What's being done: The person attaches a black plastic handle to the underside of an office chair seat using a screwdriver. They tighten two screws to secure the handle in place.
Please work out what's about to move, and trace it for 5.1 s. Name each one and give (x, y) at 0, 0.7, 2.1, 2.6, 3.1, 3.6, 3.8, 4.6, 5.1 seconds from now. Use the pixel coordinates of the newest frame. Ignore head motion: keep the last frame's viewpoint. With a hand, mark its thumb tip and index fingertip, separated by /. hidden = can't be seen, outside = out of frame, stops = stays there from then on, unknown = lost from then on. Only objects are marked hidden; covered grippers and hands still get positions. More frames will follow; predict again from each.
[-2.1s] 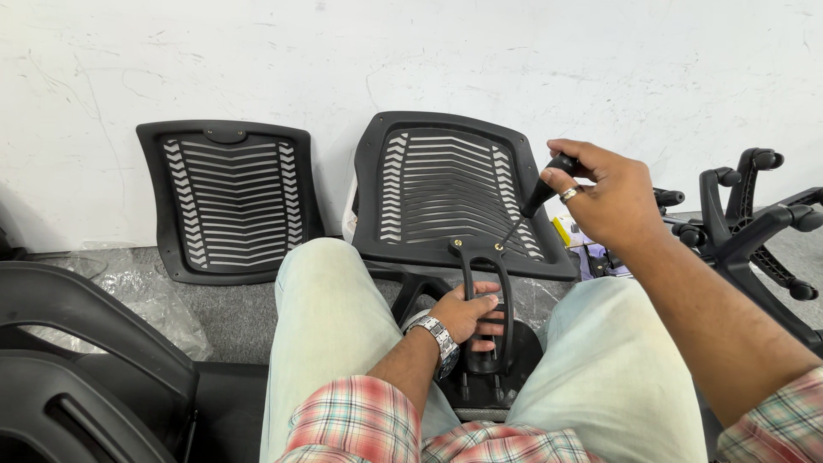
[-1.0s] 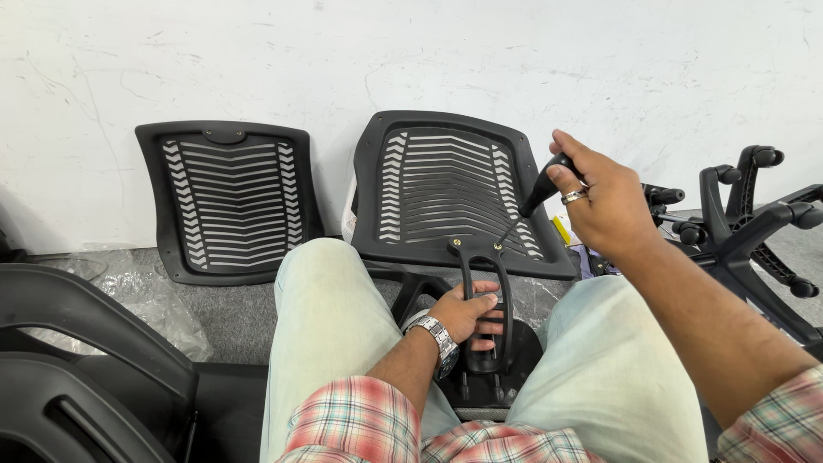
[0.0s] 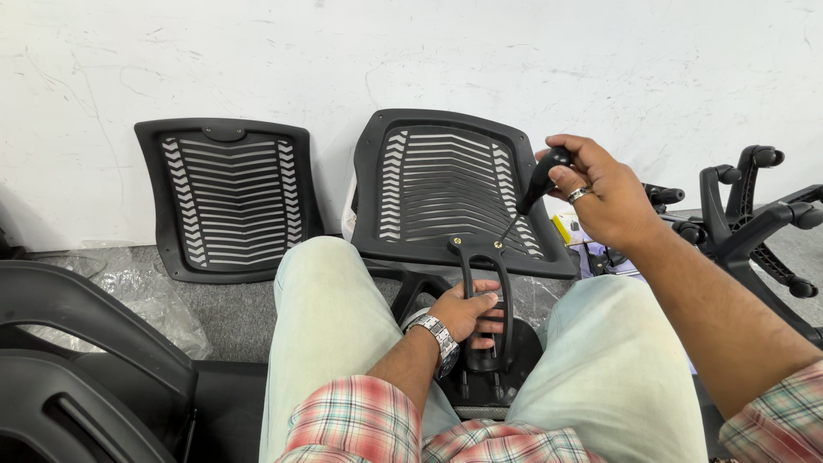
right hand: (555, 170)/(547, 145) (559, 176)/(549, 154) (539, 169)/(556, 155) (537, 176)/(543, 147) (553, 167)/(556, 142) (538, 168)/(558, 152) (530, 166)/(548, 148) (543, 176)/(543, 144) (552, 172)/(552, 142)

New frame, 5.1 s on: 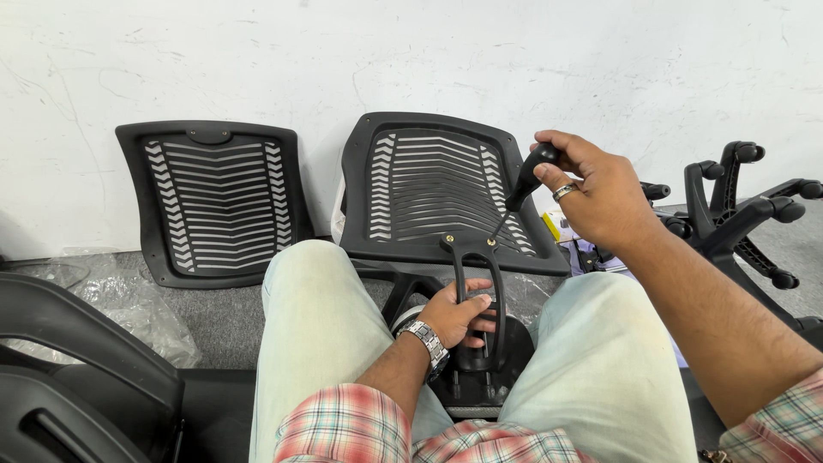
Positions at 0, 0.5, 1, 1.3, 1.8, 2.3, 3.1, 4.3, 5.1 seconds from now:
right hand: (541, 171)/(540, 141) (530, 164)/(544, 150) (520, 170)/(525, 141) (537, 171)/(530, 143) (526, 164)/(560, 161) (539, 173)/(548, 146) (536, 164)/(551, 147) (533, 162)/(539, 138) (531, 160)/(560, 154)

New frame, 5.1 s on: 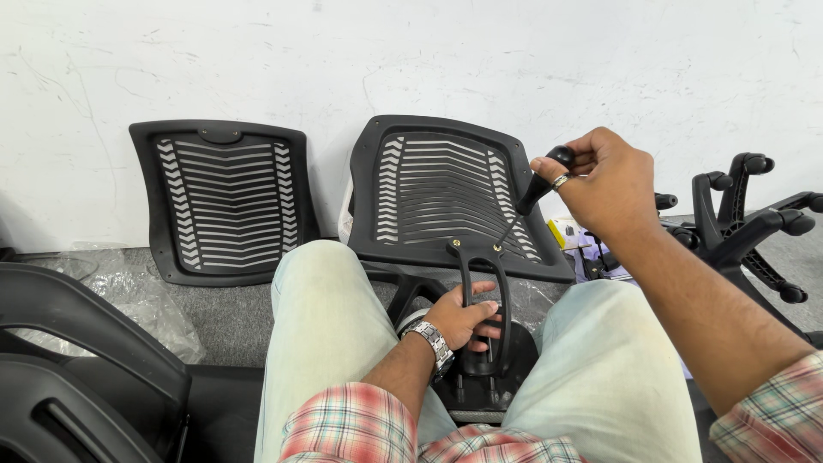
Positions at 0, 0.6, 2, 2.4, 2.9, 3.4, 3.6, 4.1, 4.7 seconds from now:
right hand: (538, 166)/(567, 160) (542, 175)/(539, 140) (546, 182)/(549, 160) (547, 181)/(551, 159) (548, 180)/(551, 157) (545, 181)/(547, 154) (542, 174)/(543, 146) (540, 174)/(535, 126) (519, 170)/(542, 156)

